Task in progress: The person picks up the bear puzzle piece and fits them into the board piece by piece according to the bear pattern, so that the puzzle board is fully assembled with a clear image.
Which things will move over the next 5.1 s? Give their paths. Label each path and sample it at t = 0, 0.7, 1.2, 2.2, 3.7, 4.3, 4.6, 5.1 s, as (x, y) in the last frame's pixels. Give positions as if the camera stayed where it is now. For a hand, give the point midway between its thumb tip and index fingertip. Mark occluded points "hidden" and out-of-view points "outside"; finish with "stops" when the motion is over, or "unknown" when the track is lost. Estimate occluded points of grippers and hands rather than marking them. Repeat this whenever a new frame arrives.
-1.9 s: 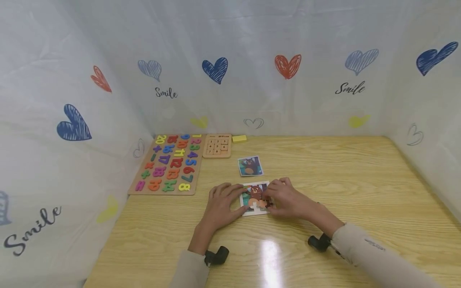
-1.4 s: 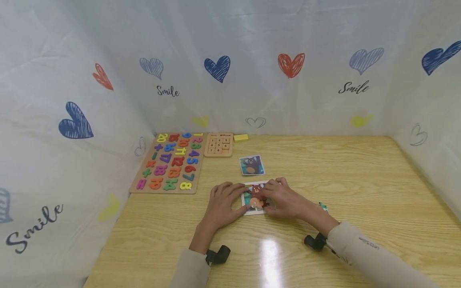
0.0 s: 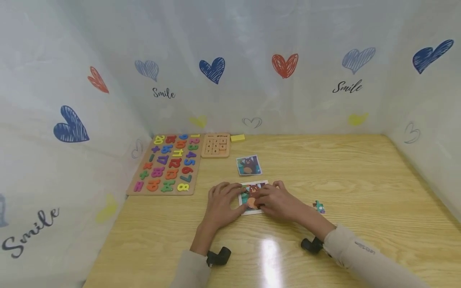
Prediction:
teal and purple corner puzzle piece: (318, 207) (318, 207) (318, 207) (320, 207) (301, 200) (291, 200) (287, 200) (280, 201)
right hand: (256, 208) (289, 204) (306, 204) (319, 210) (301, 203) (291, 202) (286, 202) (280, 203)

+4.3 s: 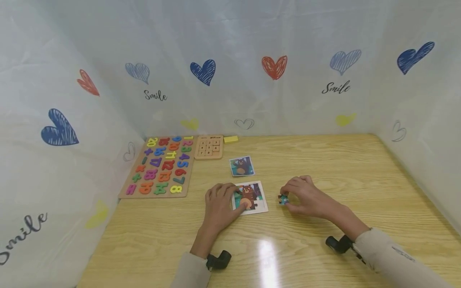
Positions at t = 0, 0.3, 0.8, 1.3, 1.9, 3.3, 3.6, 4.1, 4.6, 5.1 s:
teal and purple corner puzzle piece: (283, 199) (279, 199) (272, 201) (267, 200) (260, 201) (258, 203) stops
right hand: (283, 201) (278, 201) (272, 202) (266, 202) (261, 203) (257, 206) stops

